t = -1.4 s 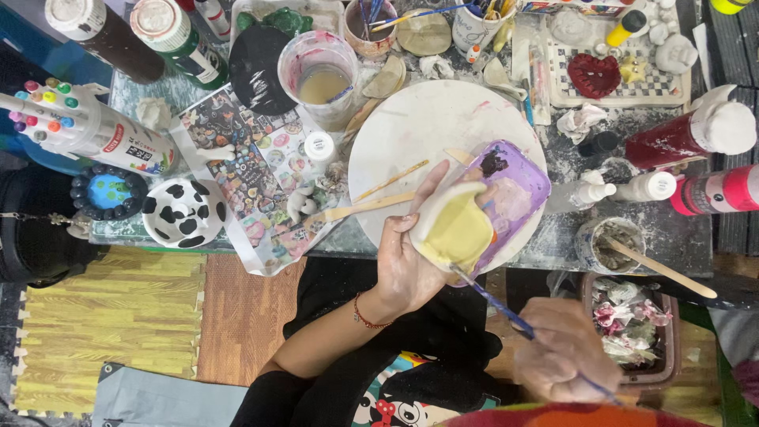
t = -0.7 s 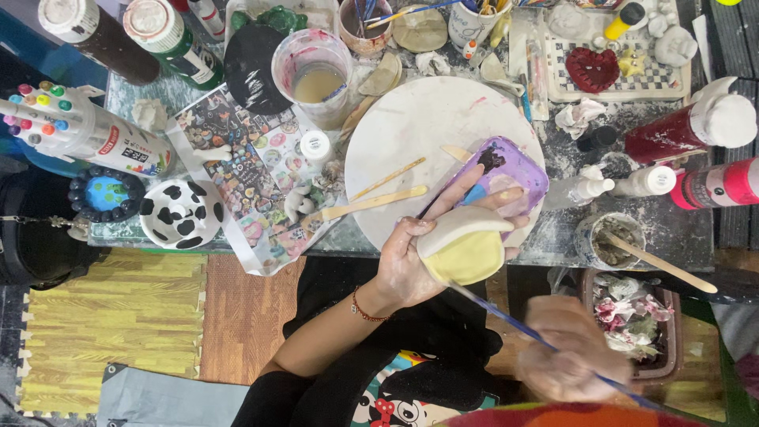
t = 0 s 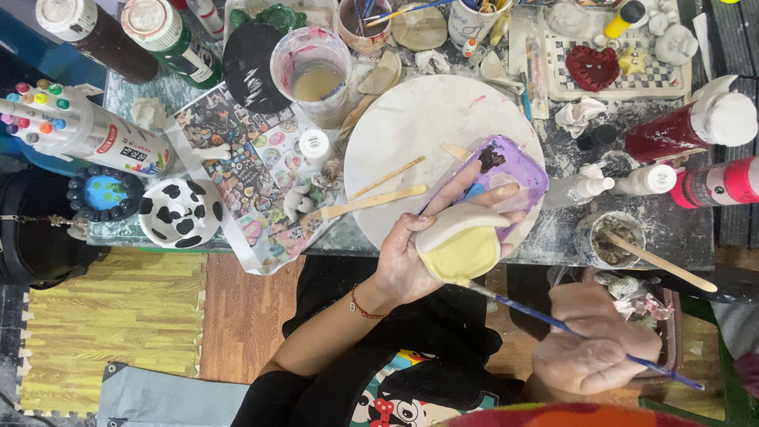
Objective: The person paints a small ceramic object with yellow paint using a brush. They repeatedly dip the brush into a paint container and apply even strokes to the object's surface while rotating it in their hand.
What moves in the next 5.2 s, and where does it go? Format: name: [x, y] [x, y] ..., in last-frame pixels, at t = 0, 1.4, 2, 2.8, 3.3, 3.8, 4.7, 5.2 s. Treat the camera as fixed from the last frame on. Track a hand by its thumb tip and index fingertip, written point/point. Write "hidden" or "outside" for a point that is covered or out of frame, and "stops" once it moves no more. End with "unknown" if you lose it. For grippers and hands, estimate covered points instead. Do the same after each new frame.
small yellow and white ceramic dish: [460, 244] [461, 249] [463, 250] [469, 246] [483, 246] [476, 237] [435, 209] [448, 231]
long blue paintbrush: [569, 329] [613, 304] [629, 267] [633, 320] [660, 309] [668, 286] [537, 276] [616, 309]
left hand: [429, 217]/[480, 163] [433, 210]/[484, 171] [420, 199]/[488, 178] [430, 205]/[504, 211] [441, 212]/[493, 215] [428, 215]/[472, 210] [395, 197]/[424, 183] [417, 218]/[438, 194]
right hand: [604, 335]/[590, 318] [650, 332]/[636, 303] [677, 279]/[656, 266] [606, 333]/[608, 294] [612, 321]/[619, 288] [715, 299]/[688, 277] [584, 276]/[563, 270] [656, 336]/[649, 311]

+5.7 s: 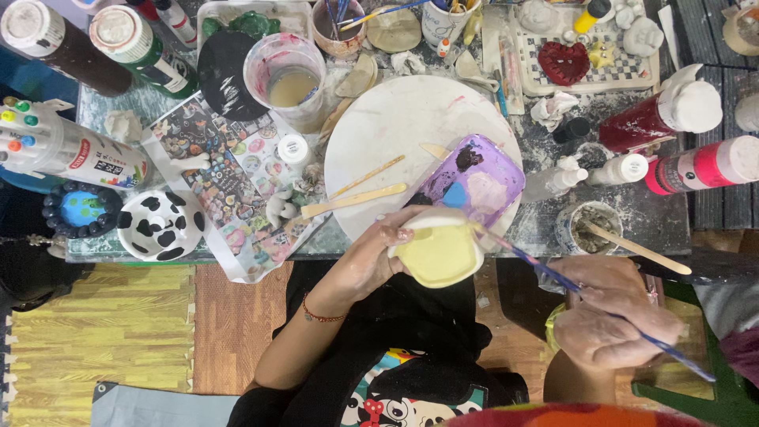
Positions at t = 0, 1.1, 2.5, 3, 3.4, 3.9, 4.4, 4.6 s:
small yellow and white ceramic dish: [438, 249] [431, 272] [427, 235] [426, 232] [404, 195] [400, 196] [409, 206] [414, 210]
long blue paintbrush: [593, 299] [607, 345] [496, 331] [595, 314] [511, 293] [477, 262] [498, 318] [511, 321]
purple paint palette tray: [458, 200] [458, 200] [458, 200] [458, 200] [458, 200] [446, 209] [438, 214] [438, 214]
flat wooden sculpting tool: [352, 199] [352, 199] [352, 199] [352, 199] [352, 199] [328, 177] stops
thin wooden stick: [368, 177] [368, 177] [368, 177] [368, 177] [368, 177] [358, 162] stops
left hand: [409, 233]/[442, 216] [404, 241]/[445, 236] [385, 215]/[424, 205] [384, 210]/[417, 198] [359, 203]/[382, 172] [363, 203]/[384, 173] [361, 198]/[399, 182] [367, 203]/[405, 186]
right hand: [562, 302]/[584, 290] [587, 354]/[589, 330] [516, 354]/[528, 347] [604, 326]/[621, 316] [520, 306]/[516, 290] [514, 253]/[497, 254] [502, 329]/[514, 321] [511, 346]/[519, 341]

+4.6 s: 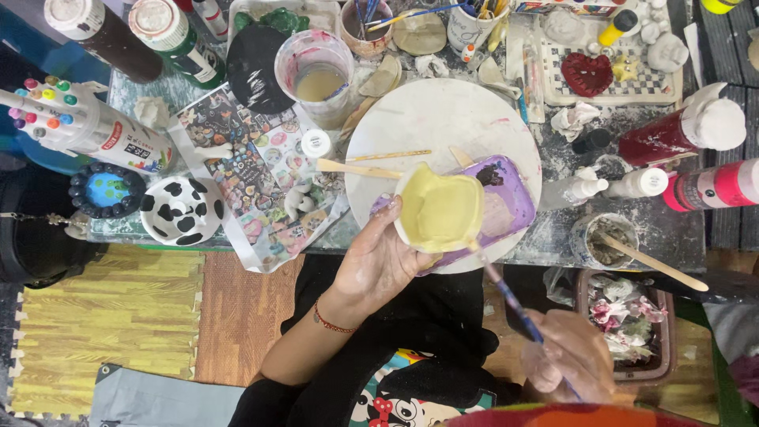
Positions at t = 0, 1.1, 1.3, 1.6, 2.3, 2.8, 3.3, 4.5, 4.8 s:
long blue paintbrush: [528, 325] [530, 328] [532, 322] [526, 321] [527, 300] [513, 281] [517, 276] [535, 311] [523, 332]
left hand: [393, 199]/[430, 185] [397, 204]/[430, 193] [403, 221]/[412, 190] [418, 236]/[413, 190] [434, 256]/[417, 196] [440, 259]/[418, 194] [442, 258]/[424, 201] [428, 246]/[415, 193] [425, 244]/[417, 192]
right hand: [526, 350]/[537, 345] [543, 346]/[551, 337] [528, 340]/[530, 331] [538, 338]/[543, 331] [527, 308]/[534, 302] [508, 290]/[522, 283] [507, 295]/[518, 273] [517, 300]/[512, 298] [506, 307]/[508, 296]

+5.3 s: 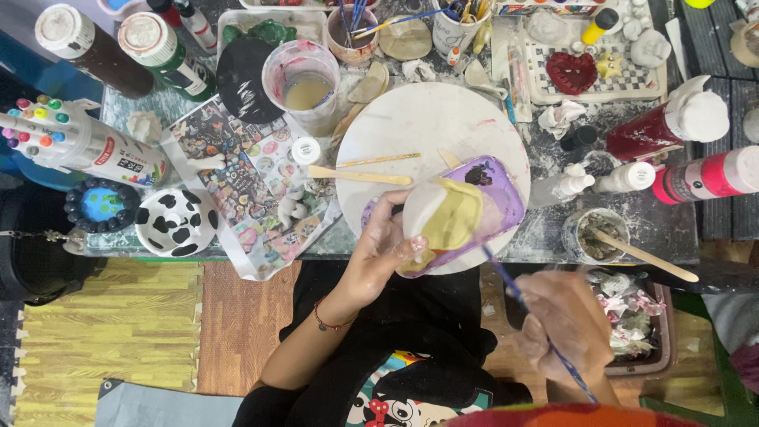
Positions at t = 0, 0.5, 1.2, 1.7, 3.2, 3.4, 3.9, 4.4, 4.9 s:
small yellow and white ceramic dish: [442, 215] [448, 221] [459, 228] [460, 234] [445, 205] [442, 200] stops
long blue paintbrush: [531, 313] [528, 303] [522, 318] [523, 302] [519, 318] [481, 318] [532, 316] [502, 323] [543, 317]
left hand: [420, 239]/[419, 197] [421, 236]/[429, 198] [421, 235]/[439, 201] [419, 229]/[449, 206] [417, 223]/[421, 188] [414, 225]/[412, 188] [404, 211]/[435, 192] [399, 201]/[433, 180] [398, 204]/[430, 180]
right hand: [513, 298]/[510, 288] [503, 305]/[512, 292] [514, 319]/[507, 307] [515, 310]/[518, 285] [531, 332]/[519, 331] [484, 315]/[489, 308] [553, 339]/[547, 322] [507, 331]/[508, 317] [510, 324]/[519, 324]

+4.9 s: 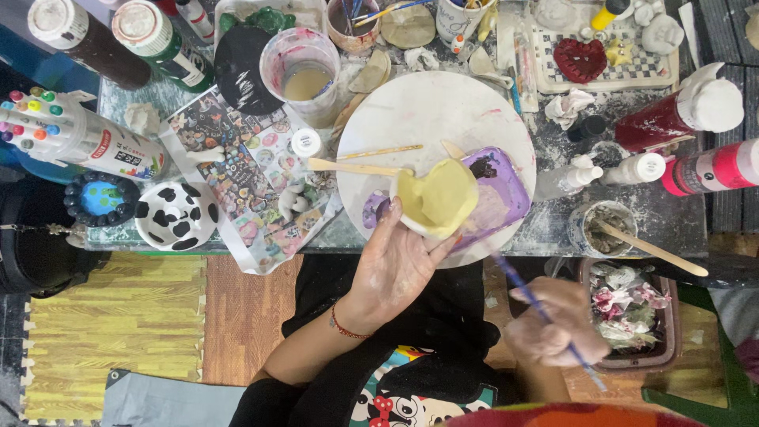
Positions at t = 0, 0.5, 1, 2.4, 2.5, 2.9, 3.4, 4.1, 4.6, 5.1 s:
small yellow and white ceramic dish: [435, 198] [437, 200] [446, 203] [446, 204] [447, 208] [446, 209] [444, 221] [432, 216] [425, 222] [427, 220]
long blue paintbrush: [543, 313] [562, 305] [513, 312] [549, 324] [549, 312] [513, 328] [593, 316] [552, 332] [519, 332] [554, 319]
left hand: [394, 201]/[426, 175] [400, 206]/[435, 182] [407, 207]/[447, 189] [409, 216]/[442, 199] [410, 218]/[443, 204] [408, 217]/[441, 203] [409, 228]/[437, 218] [395, 234]/[417, 211] stops
right hand: [509, 320]/[519, 320] [552, 321]/[575, 319] [508, 329]/[522, 318] [546, 334]/[556, 328] [555, 317]/[567, 312] [520, 339]/[526, 343] [583, 336]/[583, 325] [554, 339]/[556, 342] [527, 340]/[524, 330] [562, 349]/[555, 341]

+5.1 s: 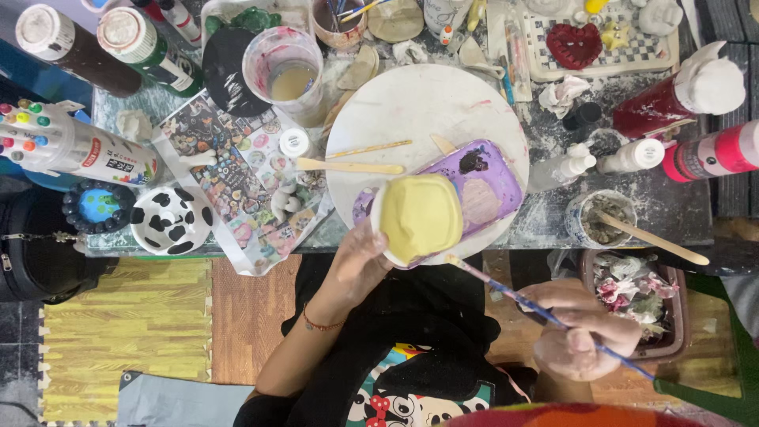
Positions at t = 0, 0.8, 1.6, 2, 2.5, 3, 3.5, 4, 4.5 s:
small yellow and white ceramic dish: [417, 219] [429, 228] [427, 219] [425, 225] [417, 220] [417, 220] [424, 236] [423, 236] [394, 211]
long blue paintbrush: [549, 317] [520, 312] [506, 328] [558, 323] [549, 334] [532, 337] [579, 291] [555, 303] [559, 286]
purple paint palette tray: [464, 195] [464, 195] [464, 195] [464, 195] [464, 195] [464, 195] [464, 195] [464, 195] [443, 206]
left hand: [384, 236]/[405, 212] [426, 280]/[420, 217] [404, 246]/[408, 202] [385, 225]/[417, 212] [375, 215]/[413, 200] [374, 213]/[413, 197] [382, 222]/[421, 213] [381, 218]/[420, 213] [356, 227]/[372, 188]
right hand: [558, 347]/[550, 339] [517, 324]/[521, 304] [520, 344]/[517, 332] [577, 354]/[579, 334] [580, 350]/[562, 326] [561, 342]/[521, 312] [624, 310]/[606, 299] [603, 302]/[590, 294] [553, 283]/[563, 270]

